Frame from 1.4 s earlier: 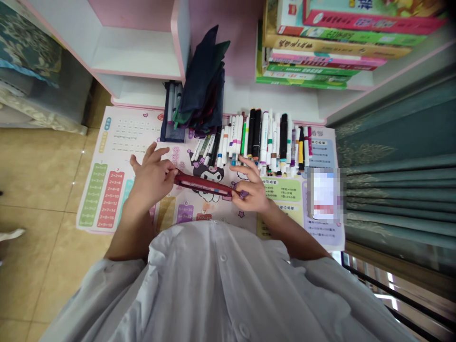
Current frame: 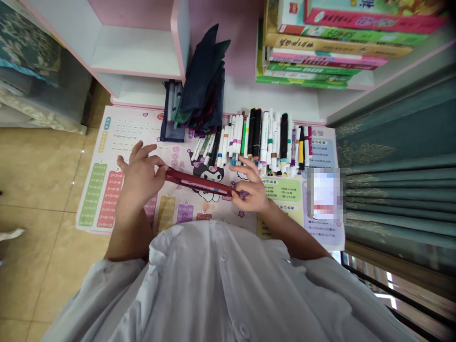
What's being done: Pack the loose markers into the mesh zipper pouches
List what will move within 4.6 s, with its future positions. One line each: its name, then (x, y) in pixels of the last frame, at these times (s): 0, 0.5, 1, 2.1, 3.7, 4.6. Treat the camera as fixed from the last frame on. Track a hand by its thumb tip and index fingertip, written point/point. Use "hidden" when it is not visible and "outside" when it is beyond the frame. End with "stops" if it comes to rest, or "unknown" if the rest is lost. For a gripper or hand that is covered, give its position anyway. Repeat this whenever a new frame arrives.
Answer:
red mesh zipper pouch: (200, 182) (199, 182) (198, 182) (207, 181) (147, 114) (146, 104)
left hand: (164, 167)/(165, 171) (160, 165)/(162, 168) (158, 163)/(159, 168) (187, 179)/(190, 167) (138, 117)/(129, 115) (171, 113)/(166, 113)
right hand: (232, 191)/(240, 195) (233, 191)/(240, 195) (232, 191)/(240, 195) (233, 189)/(233, 194) (230, 188)/(232, 177) (226, 190)/(225, 186)

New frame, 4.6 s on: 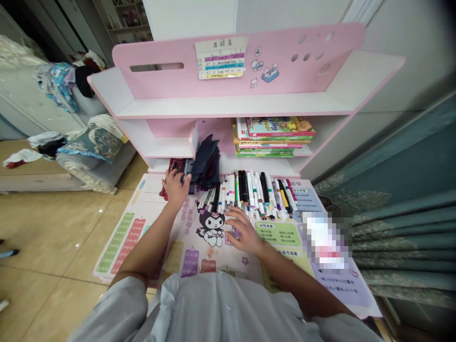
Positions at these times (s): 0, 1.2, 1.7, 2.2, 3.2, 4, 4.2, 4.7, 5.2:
navy mesh zipper pouch: (202, 159) (207, 180) (207, 220) (208, 222) (202, 222) stops
left hand: (188, 176)/(185, 176) (185, 195)/(181, 198) (179, 221)/(177, 224) (181, 219)/(178, 221) (229, 220)/(228, 223) (225, 219)/(225, 224) (228, 223)/(228, 225) (233, 223)/(229, 225) (234, 230)/(230, 228)
right hand: (227, 230)/(225, 225) (231, 226)/(230, 215) (231, 225)/(230, 209) (231, 223)/(231, 219) (230, 227)/(231, 227) stops

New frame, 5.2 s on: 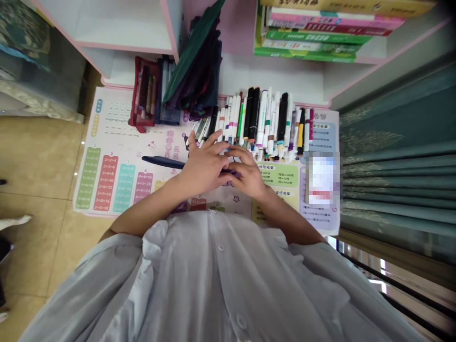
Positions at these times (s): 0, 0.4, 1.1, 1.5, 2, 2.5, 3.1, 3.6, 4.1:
navy mesh zipper pouch: (185, 166) (186, 165) (191, 152) (195, 152) (195, 155) (193, 155) (193, 153) (192, 155) (191, 156)
left hand: (227, 173)/(223, 171) (232, 173)/(222, 172) (230, 170)/(226, 170) (230, 169)/(231, 164) (221, 168)/(225, 170) (218, 170)/(219, 169) (218, 170)/(214, 172) (217, 165)/(213, 169) (215, 166)/(211, 170)

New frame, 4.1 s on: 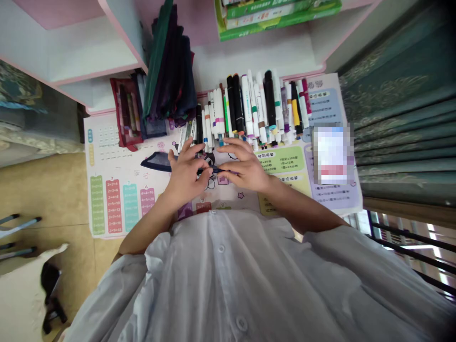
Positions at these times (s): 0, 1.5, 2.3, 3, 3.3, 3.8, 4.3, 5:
left hand: (208, 170)/(205, 175) (203, 170)/(200, 176) (197, 170)/(194, 175) (190, 169)/(188, 174) (189, 170)/(187, 175) (187, 170)/(183, 176) (183, 170)/(180, 176) (177, 170)/(175, 176)

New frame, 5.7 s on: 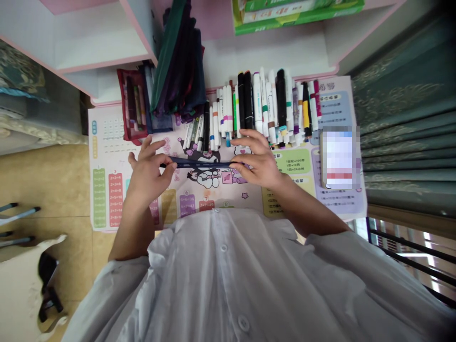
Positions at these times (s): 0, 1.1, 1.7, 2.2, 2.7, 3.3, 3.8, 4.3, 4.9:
navy mesh zipper pouch: (194, 163) (194, 161) (194, 162) (194, 161) (193, 160) (193, 163) (199, 176) (202, 178) (203, 179)
left hand: (174, 165)/(171, 170) (162, 162)/(160, 168) (157, 162)/(155, 167) (155, 161)/(153, 166) (149, 160)/(147, 165) (151, 162)/(148, 163) (180, 185)/(181, 191) (192, 189)/(193, 194) (193, 174)/(192, 183)
right hand: (230, 166)/(232, 165) (233, 163)/(235, 162) (233, 163)/(235, 162) (232, 163)/(235, 162) (233, 162)/(235, 162) (233, 163)/(233, 161) (221, 158)/(220, 151) (205, 182)/(210, 188) (213, 169)/(222, 175)

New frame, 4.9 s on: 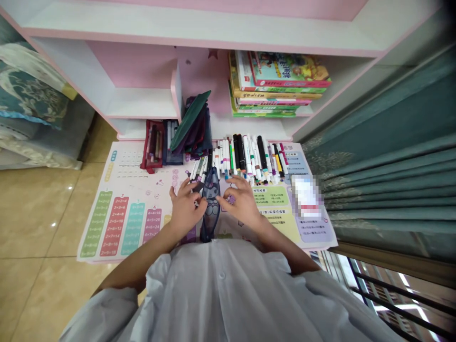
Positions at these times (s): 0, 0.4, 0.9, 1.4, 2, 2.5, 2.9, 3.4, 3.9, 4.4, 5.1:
thick black marker: (241, 151) (241, 151) (239, 155) (211, 196) (208, 193) (206, 193) (211, 192) (211, 193) (211, 193) (212, 194) hidden
thick black marker: (237, 151) (237, 151) (237, 151) (237, 151) (237, 151) (237, 151) (237, 151) (237, 151) (234, 152) (236, 156) (213, 194)
right hand: (219, 195)/(226, 201) (238, 163)/(245, 166) (239, 171)/(243, 181) (214, 212)/(218, 217) (207, 204)/(210, 205) (217, 201)/(214, 197) (222, 187)/(220, 183) (238, 163)/(244, 167) (233, 165)/(238, 165) (238, 170)/(240, 175) (217, 208)/(219, 210)

